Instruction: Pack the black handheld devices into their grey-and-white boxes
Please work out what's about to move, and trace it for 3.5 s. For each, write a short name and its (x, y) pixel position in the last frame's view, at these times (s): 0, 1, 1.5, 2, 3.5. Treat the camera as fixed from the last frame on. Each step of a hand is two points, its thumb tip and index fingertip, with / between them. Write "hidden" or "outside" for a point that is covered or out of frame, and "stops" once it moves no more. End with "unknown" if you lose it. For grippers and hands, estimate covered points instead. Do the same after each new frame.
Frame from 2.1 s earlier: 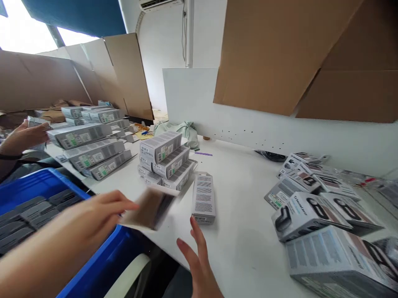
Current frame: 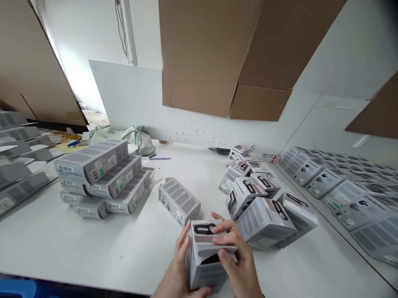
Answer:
grey-and-white box: (208, 255) (159, 220) stops
grey-and-white box: (11, 121) outside outside (195, 246) (219, 247)
left hand: (207, 285)/(194, 236) outside outside (190, 260)/(175, 229) (200, 264)/(208, 242)

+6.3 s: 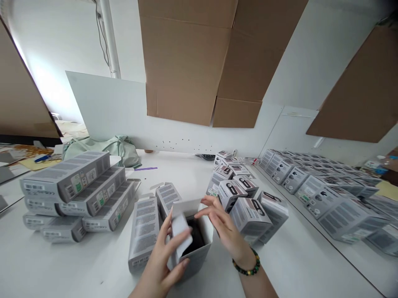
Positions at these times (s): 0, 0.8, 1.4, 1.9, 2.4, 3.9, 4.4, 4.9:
grey-and-white box: (251, 219) (251, 219) (251, 219) (262, 209) (280, 198) hidden (303, 200) (303, 200)
grey-and-white box: (192, 242) (187, 251) (230, 253) (226, 229) (254, 218) (281, 216) stops
grey-and-white box: (231, 194) (231, 194) (231, 194) (237, 191) (249, 191) hidden (263, 197) (263, 197)
grey-and-white box: (273, 214) (273, 214) (273, 214) (278, 210) (291, 194) hidden (307, 190) hidden
grey-and-white box: (220, 179) (220, 179) (220, 179) (231, 176) (238, 174) hidden (252, 183) (252, 183)
grey-and-white box: hidden hidden (226, 159) (226, 159) (226, 159) hidden (242, 173) (242, 173)
left hand: (181, 251)/(188, 229) (184, 253)/(180, 235) (180, 244)/(187, 229) unknown
right hand: (206, 214)/(193, 222) (190, 248)/(183, 248) (229, 257)/(221, 241) (230, 226)/(226, 214) (262, 212)/(258, 202) unknown

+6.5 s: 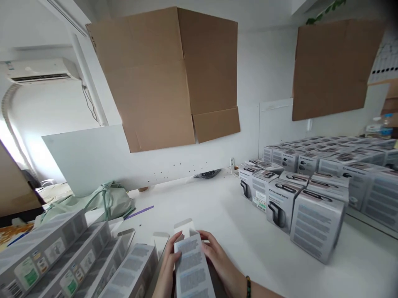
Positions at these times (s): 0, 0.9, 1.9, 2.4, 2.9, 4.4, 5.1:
grey-and-white box: (193, 267) (200, 276) (186, 250) (190, 245) (191, 249) (184, 275) (220, 211)
black handheld device: hidden (182, 186) (190, 185) (193, 185) (187, 216) hidden hidden
left hand: (180, 249)/(184, 235) (194, 276)/(183, 232) (182, 242)/(176, 230) (189, 248)/(179, 231) (191, 254)/(177, 227) (177, 258)/(174, 236) (171, 247)/(169, 229)
right hand: (200, 244)/(193, 235) (209, 266)/(215, 225) unknown

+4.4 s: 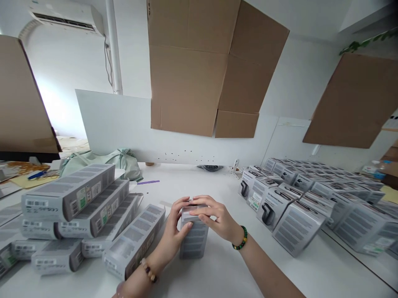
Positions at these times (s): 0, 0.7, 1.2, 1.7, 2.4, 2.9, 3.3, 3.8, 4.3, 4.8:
grey-and-white box: (195, 232) (221, 198) (239, 183) stops
grey-and-white box: (135, 241) (135, 241) (134, 239) (202, 219) (208, 240) (206, 235) (207, 235) (204, 245) stops
left hand: (191, 220)/(189, 204) (185, 212)/(184, 199) (161, 217)/(167, 205) (196, 224)/(190, 200) (195, 254)/(205, 215) (193, 240)/(197, 211) (196, 224)/(182, 200) (200, 219)/(196, 204) (202, 223)/(199, 204) (202, 223)/(198, 205)
right hand: (200, 217)/(189, 214) (220, 195)/(216, 184) (205, 211)/(200, 211) (200, 229)/(199, 200) (212, 245)/(206, 224) (214, 240)/(209, 206) (216, 224)/(217, 203) (214, 207)/(212, 202) (215, 212)/(215, 200) (215, 211)/(214, 199)

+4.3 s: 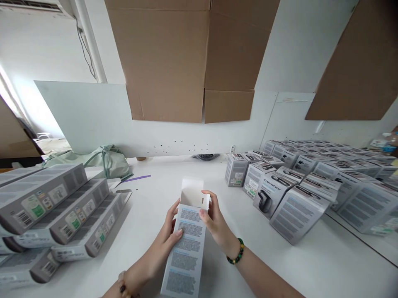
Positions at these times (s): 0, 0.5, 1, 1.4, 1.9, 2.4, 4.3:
grey-and-white box: (185, 250) (185, 251) (185, 251) (185, 250) (185, 250) (184, 251) (169, 223)
left hand: (182, 223)/(183, 200) (182, 223)/(182, 201) (181, 224)/(182, 201) (181, 224)/(182, 202) (181, 224)/(182, 201) (181, 224)/(183, 200) (170, 219)/(157, 196)
right hand: (198, 208)/(201, 194) (198, 208)/(200, 193) (198, 208)/(200, 193) (198, 208)/(199, 193) (198, 208)/(199, 193) (198, 208)/(199, 193) (218, 140)/(214, 126)

